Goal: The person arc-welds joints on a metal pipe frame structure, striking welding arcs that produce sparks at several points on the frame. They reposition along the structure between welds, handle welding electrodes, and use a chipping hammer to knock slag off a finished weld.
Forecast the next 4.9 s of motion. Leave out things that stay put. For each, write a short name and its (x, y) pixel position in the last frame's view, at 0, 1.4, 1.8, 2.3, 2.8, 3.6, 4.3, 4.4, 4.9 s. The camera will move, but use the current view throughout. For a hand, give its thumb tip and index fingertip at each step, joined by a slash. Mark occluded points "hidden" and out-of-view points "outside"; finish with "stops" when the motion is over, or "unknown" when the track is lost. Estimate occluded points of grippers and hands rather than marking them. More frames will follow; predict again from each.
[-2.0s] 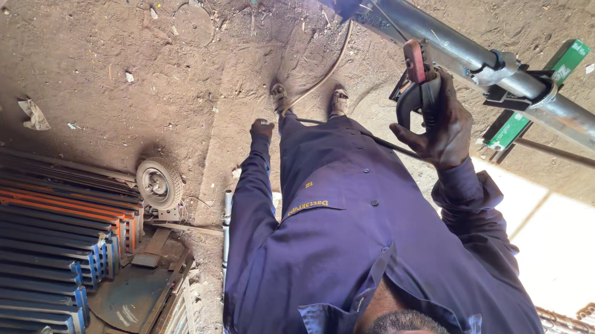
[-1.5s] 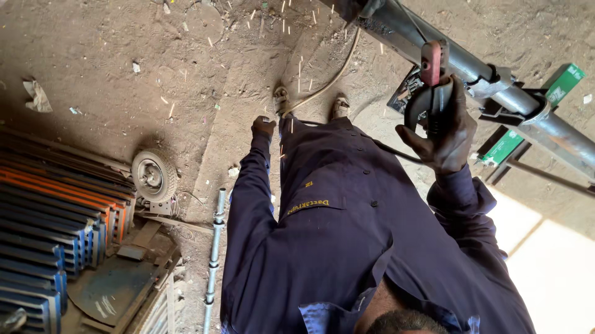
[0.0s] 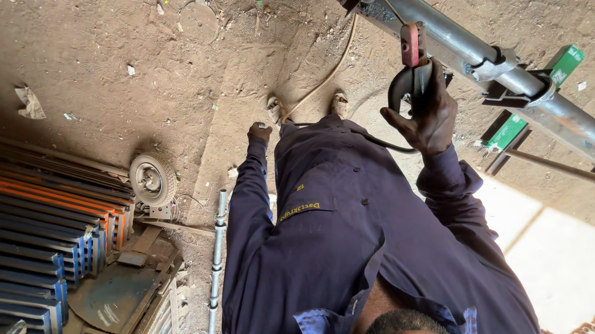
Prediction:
red and black electrode holder: (415, 77) (414, 72) (410, 75) (395, 79) (383, 81) (387, 80) (316, 99) (315, 98) (314, 93)
welding cable: (377, 140) (388, 151) (378, 156) (356, 160) (338, 164) (328, 164) (259, 142) (256, 143) (251, 143)
left hand: (275, 122)/(265, 120) outside/(389, 3) outside/(368, 10) (331, 2)/(352, 17) (317, 13)/(340, 27) (282, 35)/(311, 42) (179, 86)/(178, 94) (176, 95)/(174, 99) (178, 78)/(177, 80)
right hand: (382, 108)/(435, 57) (384, 105)/(436, 61) (380, 105)/(428, 63) (364, 106)/(395, 78) (356, 108)/(386, 79) (356, 101)/(409, 74) (287, 115)/(335, 97) (286, 112)/(336, 97) (285, 105)/(335, 91)

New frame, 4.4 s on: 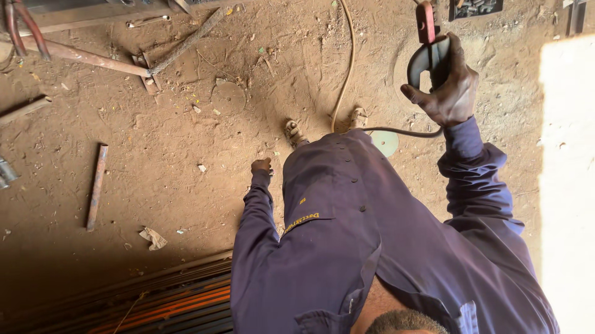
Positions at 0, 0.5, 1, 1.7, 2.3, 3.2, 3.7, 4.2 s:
red and black electrode holder: (430, 53) (425, 50) (417, 48) (493, 136) (425, 177) (388, 168) (416, 167) (454, 156)
welding cable: (392, 130) (386, 133) (382, 131) (405, 142) (337, 122) (344, 120) (371, 95) (380, 21)
left hand: (271, 152)/(270, 157) (266, 138)/(264, 141) (268, 144)/(266, 147) (324, 86)/(320, 86) (338, 107)/(333, 103) (367, 51)/(364, 51) unknown
right hand: (406, 85)/(453, 37) (399, 81)/(448, 32) (392, 80)/(438, 29) (461, 137)/(506, 139) (421, 168)/(430, 170) (376, 174)/(378, 177) (403, 172)/(403, 175) (444, 154)/(445, 157)

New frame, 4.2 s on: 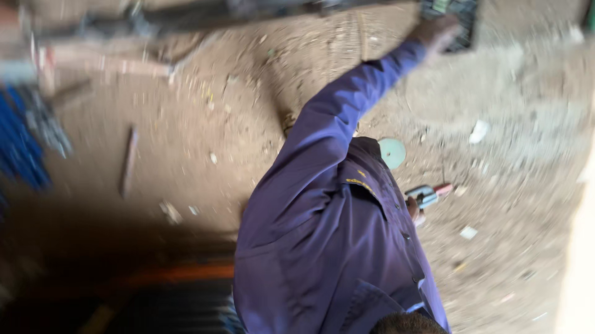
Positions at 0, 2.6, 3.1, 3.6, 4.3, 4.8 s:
red and black electrode holder: (426, 194) (296, 142) (285, 147) (243, 159) (208, 163) (200, 154)
welding cable: (363, 46) (252, 132) (244, 147) (249, 111) (228, 116) (223, 123)
left hand: (472, 28)/(478, 20) (180, 42)/outside unknown
right hand: (415, 190)/(417, 193) (279, 149)/(296, 145) (268, 178)/(295, 147) (220, 178)/(257, 152) (184, 180)/(222, 157) (178, 174)/(215, 148)

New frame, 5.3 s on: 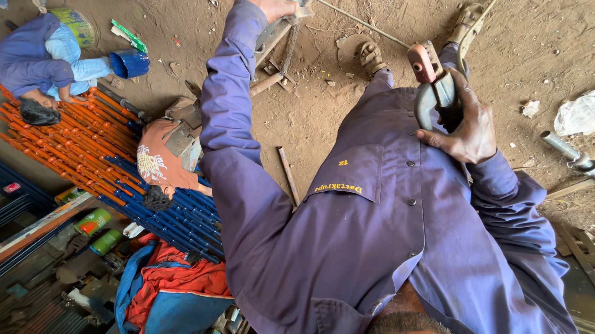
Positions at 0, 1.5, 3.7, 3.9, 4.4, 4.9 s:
red and black electrode holder: (435, 91) (428, 90) (396, 73) (318, 80) (284, 75) outside
welding cable: (470, 30) (471, 31) (377, 146) (302, 152) (339, 121) (436, 11)
left hand: (296, 15)/(290, 12) (293, 19)/(285, 11) (242, 79)/(219, 70) (311, 99)/(299, 80) (344, 104)/(338, 83) (343, 76)/(327, 64)
right hand: (419, 134)/(454, 68) (410, 132)/(441, 67) (383, 129)/(402, 58) (315, 134)/(331, 72) (310, 104)/(277, 55) outside

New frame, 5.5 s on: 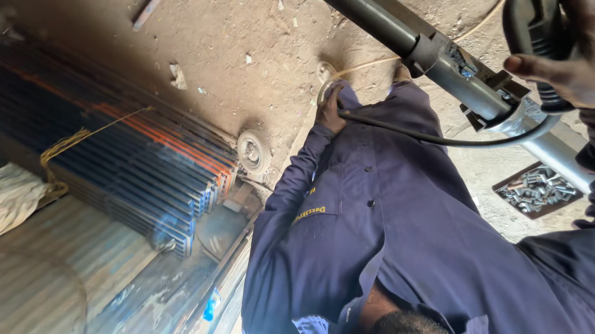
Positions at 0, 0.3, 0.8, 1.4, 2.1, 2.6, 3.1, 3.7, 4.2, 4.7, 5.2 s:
red and black electrode holder: (539, 42) (522, 35) (513, 35) (507, 29) (508, 16) (480, 36) (379, 132) (309, 127) (303, 127) (295, 127) (294, 125)
welding cable: (437, 141) (434, 139) (428, 138) (427, 137) (426, 132) (413, 140) (317, 151) (275, 142) (269, 141) stops
left hand: (347, 111)/(341, 82) (342, 122)/(333, 95) (342, 128)/(333, 103) (343, 130)/(333, 104) (342, 127)/(332, 102) (333, 124)/(323, 100) (286, 104)/(275, 87) (257, 107)/(249, 89) (250, 109)/(243, 92) stops
right hand: (502, 64)/(520, 8) (490, 64)/(516, 1) (481, 58)/(500, 26) (478, 54)/(494, 10) (476, 49)/outside (455, 61)/(473, 8) (345, 150)/(403, 116) (285, 137)/(325, 132) (278, 134)/(317, 133) (274, 134)/(309, 132) (271, 132)/(310, 129)

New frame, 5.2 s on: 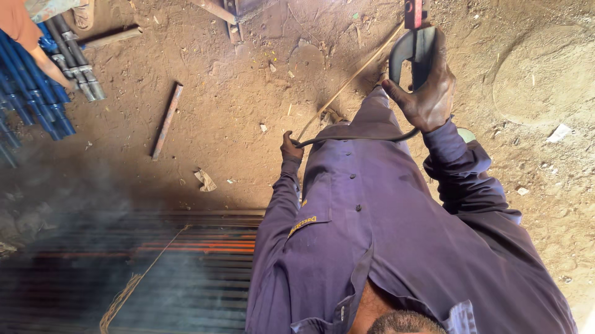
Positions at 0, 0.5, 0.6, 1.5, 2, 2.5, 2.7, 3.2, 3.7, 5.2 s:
red and black electrode holder: (416, 46) (415, 44) (416, 43) (413, 43) (434, 31) outside outside outside outside outside
welding cable: (353, 138) (355, 137) (355, 137) (359, 143) (375, 136) (428, 115) (440, 109) (441, 107) (407, 106) (383, 90)
left hand: (303, 142)/(291, 127) (304, 141)/(292, 127) (304, 141)/(292, 127) (308, 148)/(296, 132) (316, 147)/(307, 130) (350, 136)/(342, 118) (361, 133)/(351, 114) (363, 136)/(352, 118) (346, 122)/(335, 104) (332, 104)/(320, 93)
right hand: (383, 84)/(442, 33) (386, 82)/(442, 29) (385, 81)/(443, 28) (384, 79)/(438, 26) (406, 68)/(461, 15) (492, 46)/outside (516, 39)/outside (505, 40)/outside (471, 52)/outside (391, 31)/outside

